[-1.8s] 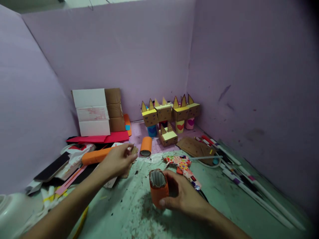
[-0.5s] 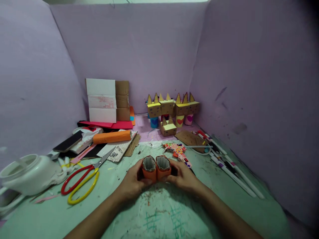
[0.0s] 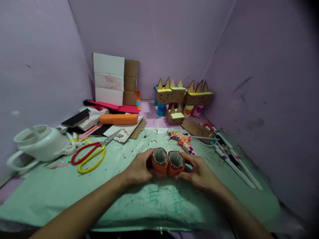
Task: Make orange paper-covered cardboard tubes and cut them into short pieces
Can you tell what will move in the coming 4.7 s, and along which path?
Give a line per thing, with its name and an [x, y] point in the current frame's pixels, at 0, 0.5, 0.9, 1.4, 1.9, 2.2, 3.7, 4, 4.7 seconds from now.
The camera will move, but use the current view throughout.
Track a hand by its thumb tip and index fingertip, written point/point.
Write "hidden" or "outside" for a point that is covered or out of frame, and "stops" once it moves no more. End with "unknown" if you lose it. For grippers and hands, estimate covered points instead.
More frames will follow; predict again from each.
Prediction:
short orange paper-covered tube: [175, 163] [177, 164] [177, 164] [170, 140] [164, 133] [171, 144] [179, 158] [179, 159] [174, 153]
short orange paper-covered tube: [159, 161] [161, 163] [162, 163] [155, 137] [151, 133] [156, 143] hidden [164, 157] [137, 126]
left hand: [162, 176]/[164, 155] [161, 177]/[165, 162] [161, 179]/[166, 163] [158, 141]/[159, 138] [154, 132]/[156, 136] [161, 151]/[162, 137] unknown
right hand: [173, 174]/[168, 158] [174, 176]/[169, 161] [173, 178]/[168, 162] [171, 145]/[163, 144] [165, 132]/[156, 137] [171, 153]/[163, 141] [176, 169]/[178, 164] [175, 170]/[177, 164] [173, 157]/[168, 144]

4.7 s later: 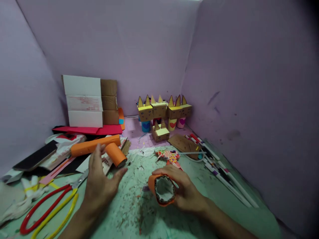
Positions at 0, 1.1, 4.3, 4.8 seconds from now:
short orange paper-covered tube: [161, 188] [141, 187] [136, 179] [136, 173]
left hand: [126, 167]/[107, 146] [149, 198]/[146, 182] [145, 178]/[140, 169] [145, 174]/[140, 167]
right hand: [161, 193]/[153, 177] [146, 191]/[144, 175] unknown

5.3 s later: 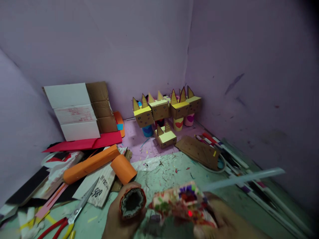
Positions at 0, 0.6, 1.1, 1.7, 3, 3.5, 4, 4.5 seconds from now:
short orange paper-covered tube: [133, 202] [141, 213] [143, 235] [146, 235] outside [152, 216] [154, 231] outside
colorful patterned hot glue gun: [181, 201] [175, 170] [176, 175] stops
left hand: [147, 203]/[140, 190] [152, 230]/[148, 203] outside/[155, 213] outside/[156, 217] outside/[159, 223] [160, 238]/[155, 203] [145, 234]/[143, 198] [147, 237]/[144, 214]
right hand: [194, 228]/[174, 205] [177, 172]/[185, 180] outside/[128, 216] outside/[127, 223] outside/[130, 233] outside/[148, 205] outside/[145, 205] outside/[149, 209]

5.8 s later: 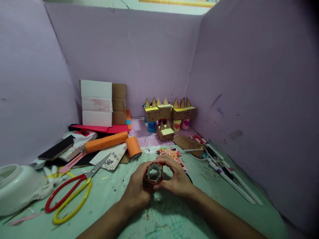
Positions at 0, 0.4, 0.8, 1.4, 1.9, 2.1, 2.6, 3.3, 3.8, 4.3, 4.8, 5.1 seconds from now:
short orange paper-covered tube: [154, 175] [152, 172] [144, 163] [154, 173] [168, 165] [168, 170] [168, 184] stops
short orange paper-covered tube: [134, 147] [134, 147] [134, 147] [134, 147] [135, 148] [134, 147] [149, 184] [150, 184] stops
left hand: [156, 184]/[158, 166] [159, 181]/[158, 162] [142, 161]/[144, 155] [161, 185]/[157, 163] [139, 140]/[126, 135] [141, 143]/[128, 133] [158, 201]/[156, 176] [154, 201]/[154, 187] stops
right hand: [152, 189]/[153, 166] [159, 172]/[153, 157] [166, 151]/[169, 170] [158, 172]/[149, 162] [165, 167]/[162, 153] [167, 174]/[164, 157] [167, 203]/[161, 175] [167, 199]/[162, 186] [166, 199]/[163, 186] [165, 200]/[162, 185] stops

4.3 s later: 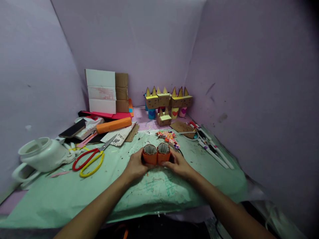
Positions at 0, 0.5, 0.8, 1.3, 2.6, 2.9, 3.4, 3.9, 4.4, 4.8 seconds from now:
short orange paper-covered tube: [163, 153] [163, 154] [163, 154] [163, 154] [136, 129] [134, 129] stops
short orange paper-covered tube: [150, 154] [149, 154] [150, 154] [150, 155] [136, 150] [135, 149] [148, 144] [144, 142] [141, 147] [141, 145]
left hand: [153, 165]/[152, 155] [153, 165]/[153, 155] [152, 165]/[153, 155] [153, 165]/[153, 154] [139, 153]/[135, 145] [140, 154]/[135, 145] [144, 164]/[152, 146] [148, 155]/[148, 142] [146, 156]/[146, 146] [146, 154]/[145, 142]
right hand: [160, 163]/[159, 154] [161, 163]/[158, 153] [160, 162]/[158, 153] [161, 163]/[158, 152] [137, 135]/[136, 126] [144, 148]/[140, 130] [152, 158]/[140, 143] [145, 156]/[144, 135] [153, 143]/[152, 133] [169, 143]/[174, 145]

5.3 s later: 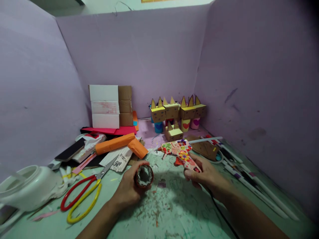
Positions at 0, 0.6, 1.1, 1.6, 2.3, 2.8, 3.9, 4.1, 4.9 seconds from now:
short orange paper-covered tube: [144, 177] [141, 171] [141, 171] [142, 172] [142, 171] [142, 171] [157, 183] stops
colorful patterned hot glue gun: [179, 151] [178, 166] [176, 170] [176, 172] [176, 173] [177, 173] [178, 157] [177, 160] [177, 160]
left hand: [148, 184]/[149, 166] [142, 177]/[143, 162] [143, 176]/[143, 162] [141, 177]/[144, 162] [141, 177]/[144, 163] [141, 177]/[145, 163] [158, 195]/[162, 176] [159, 195]/[162, 178] [158, 193]/[157, 173]
right hand: [184, 172]/[180, 165] [183, 185]/[177, 176] [181, 188]/[187, 188] [182, 186]/[184, 189] [183, 186]/[179, 187] [183, 185]/[180, 187] [179, 162]/[182, 166] [182, 161]/[186, 155] [163, 191]/[156, 174]

